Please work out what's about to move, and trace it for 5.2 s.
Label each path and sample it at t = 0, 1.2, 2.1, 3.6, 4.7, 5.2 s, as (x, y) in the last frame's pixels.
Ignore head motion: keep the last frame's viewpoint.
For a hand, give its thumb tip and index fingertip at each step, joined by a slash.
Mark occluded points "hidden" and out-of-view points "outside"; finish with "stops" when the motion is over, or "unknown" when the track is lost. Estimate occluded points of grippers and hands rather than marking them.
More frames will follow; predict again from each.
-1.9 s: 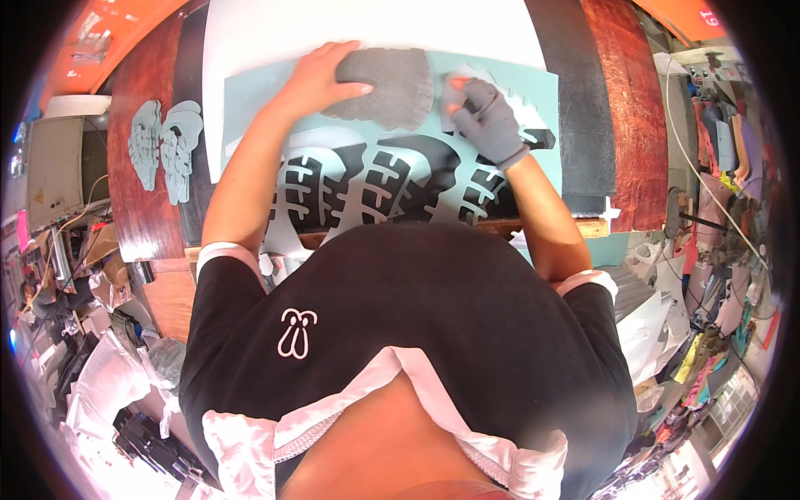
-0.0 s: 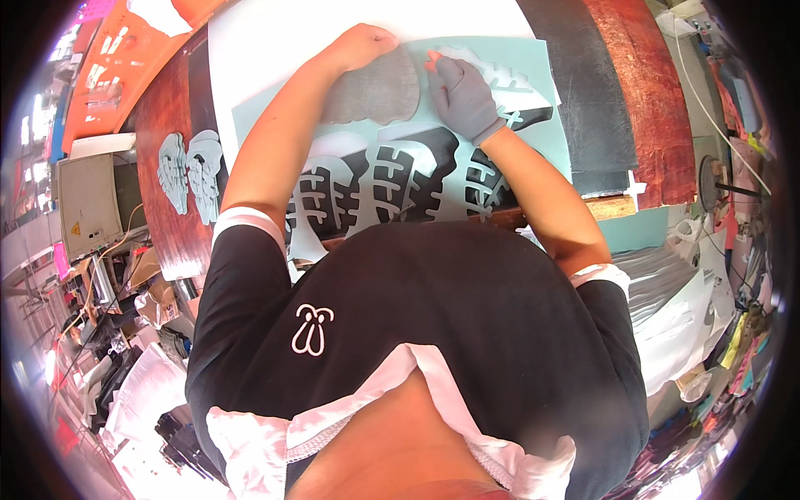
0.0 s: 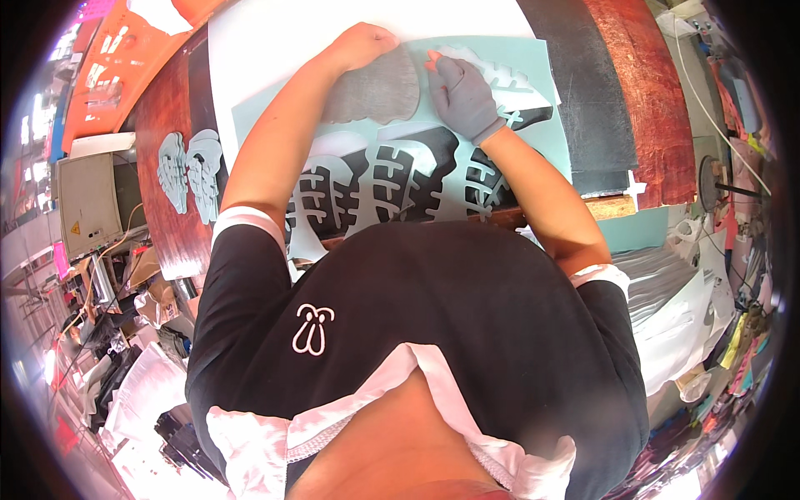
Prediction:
grey metal cutting die: (375, 87) (355, 89) (355, 89) hidden (392, 354) (407, 462)
teal sheet with cut-out holes: (400, 140) (383, 149) (391, 165) (395, 234) (405, 411) (405, 411)
red wooden sliding press table with black mat: (400, 150) (400, 150) (386, 136) (386, 172) (416, 360) (416, 360)
left hand: (396, 44)/(394, 44) (291, 186)/(276, 170) (343, 224)/(334, 221) (347, 216)/(336, 214) (370, 360)/(356, 355) (374, 340)/(360, 332)
right hand: (439, 80)/(431, 58) (516, 92)/(511, 58) (591, 160)/(592, 156) (581, 178)/(582, 177) (396, 337)/(377, 301) (429, 404)/(425, 363)

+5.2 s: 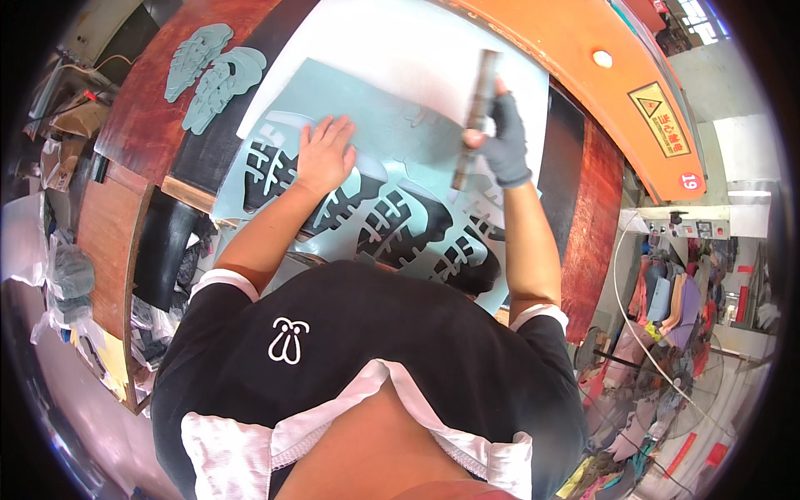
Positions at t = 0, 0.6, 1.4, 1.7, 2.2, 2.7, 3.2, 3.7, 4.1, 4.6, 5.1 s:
grey metal cutting die: (475, 119) (564, 236) (594, 247) stops
teal sheet with cut-out holes: (381, 194) (381, 194) (389, 185) (405, 189) (410, 191) (395, 182) (405, 198) (405, 198) (405, 198) (405, 212) (409, 212)
teal cut-out shoe pieces: hidden hidden hidden hidden (427, 146) (468, 160) (516, 166) (402, 124) (376, 103) (397, 141) (339, 163)
left hand: (349, 149)/(350, 125) (345, 150)/(345, 124) (375, 114)/(367, 97) (398, 115)/(398, 119) (398, 104)/(401, 102) (357, 82)/(356, 74) (414, 131)/(429, 98) (417, 133)/(426, 132) (385, 104)/(395, 107) (408, 160)/(405, 142) (345, 173)/(354, 155)
right hand: (466, 134)/(490, 80) (554, 231)/(575, 215) (408, 172)/(425, 144) (400, 166)/(426, 137) (427, 147)/(416, 155) (503, 185)/(496, 179) (559, 170)/(546, 165) (466, 159)/(475, 145) (466, 169)/(476, 154) (457, 152)/(455, 153) (481, 160)/(482, 160)

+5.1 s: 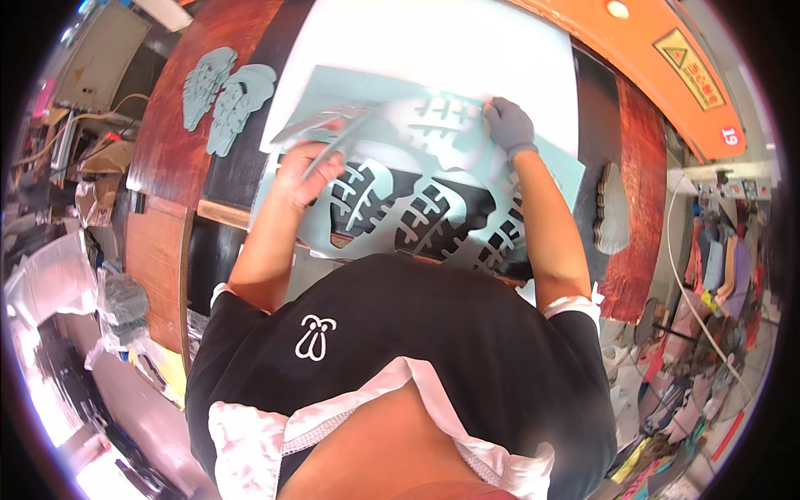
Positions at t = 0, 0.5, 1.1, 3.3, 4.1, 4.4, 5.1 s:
teal sheet with cut-out holes: (419, 175) (413, 184) (413, 184) (497, 445) (194, 408) (220, 418) (164, 455)
teal cut-out shoe pieces: (325, 135) (348, 149) (319, 39) hidden hidden hidden hidden
left hand: (331, 144)/(340, 125) (332, 132)/(331, 131) (283, 42)/(290, 48) (722, 320)/(720, 314) (194, 441)/(214, 446) outside outside
right hand: (487, 109)/(490, 109) (453, 154)/(458, 138) (477, 165)/(481, 156) outside (55, 397)/(62, 405) (72, 412)/(78, 416) (58, 380)/(59, 383)

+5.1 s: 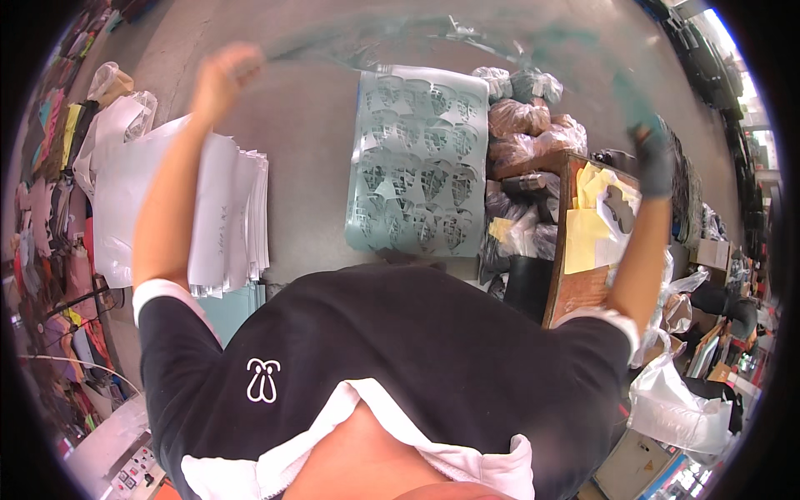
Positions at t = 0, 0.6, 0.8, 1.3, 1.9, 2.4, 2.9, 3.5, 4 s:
teal sheet with cut-out holes: (462, 40) (409, 157) stops
plain teal sheet: (231, 310) (231, 310) (231, 310) (231, 310) (231, 310) (231, 310) (205, 300) (183, 321) (240, 343)
left hand: (246, 68)/(259, 53) (276, 267)/(271, 257) (264, 271)/(260, 261) (240, 344)/(240, 344) (253, 347)/(258, 347) (232, 319)/(237, 322) (219, 303)/(220, 310) (218, 304)/(219, 311) (176, 346)/(185, 346)
right hand: (639, 134)/(637, 128) (468, 275)/(474, 272) (414, 162)/(420, 162) (203, 251)/(211, 246) (140, 301)/(143, 300) (161, 280)/(162, 276) (167, 265)/(169, 256) (166, 316)/(168, 312) (176, 318)/(178, 316)

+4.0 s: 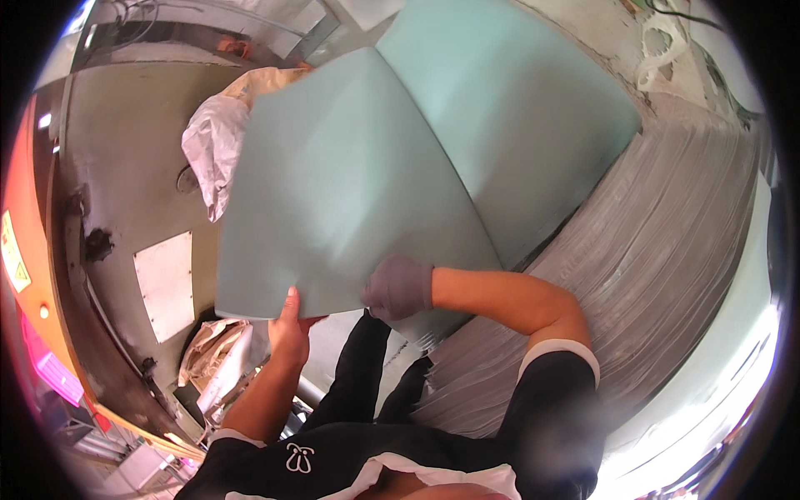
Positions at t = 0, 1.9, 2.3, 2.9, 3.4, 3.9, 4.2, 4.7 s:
plain teal sheet: (350, 200) (236, 414) (206, 467) (159, 492) (142, 459) (185, 485) (139, 385) (167, 382)
left hand: (295, 292)/(304, 284) outside/(257, 489) outside outside unknown
right hand: (374, 310)/(382, 302) (565, 359)/(592, 319) (216, 489)/(200, 466) (191, 458)/(199, 451) (214, 452)/(220, 443) (128, 464)/(129, 454) (85, 384)/(87, 373) (148, 388)/(149, 380)

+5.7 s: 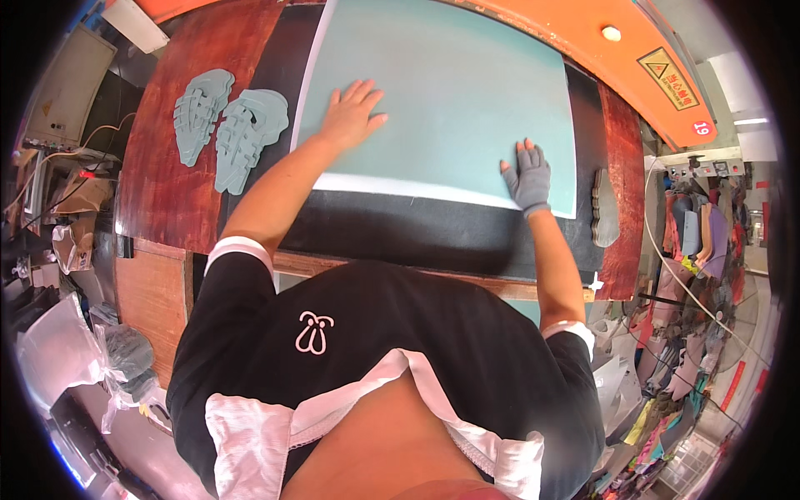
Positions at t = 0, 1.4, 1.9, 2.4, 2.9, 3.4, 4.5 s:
grey metal cutting die: (605, 209) (596, 204) (606, 188) (376, 106) (347, 116) (352, 119) (353, 111)
left hand: (382, 123)/(378, 94) (320, 157)/(318, 129) (298, 185)/(294, 167) (299, 182)/(300, 167) (295, 166)/(298, 151) (332, 66)/(344, 64) (310, 71)/(318, 65)
right hand: (502, 166)/(521, 145) (584, 200)/(606, 188) (592, 183)/(611, 157) (408, 128)/(350, 118) (394, 169)/(383, 131) (336, 183)/(364, 131) (370, 199)/(387, 164)

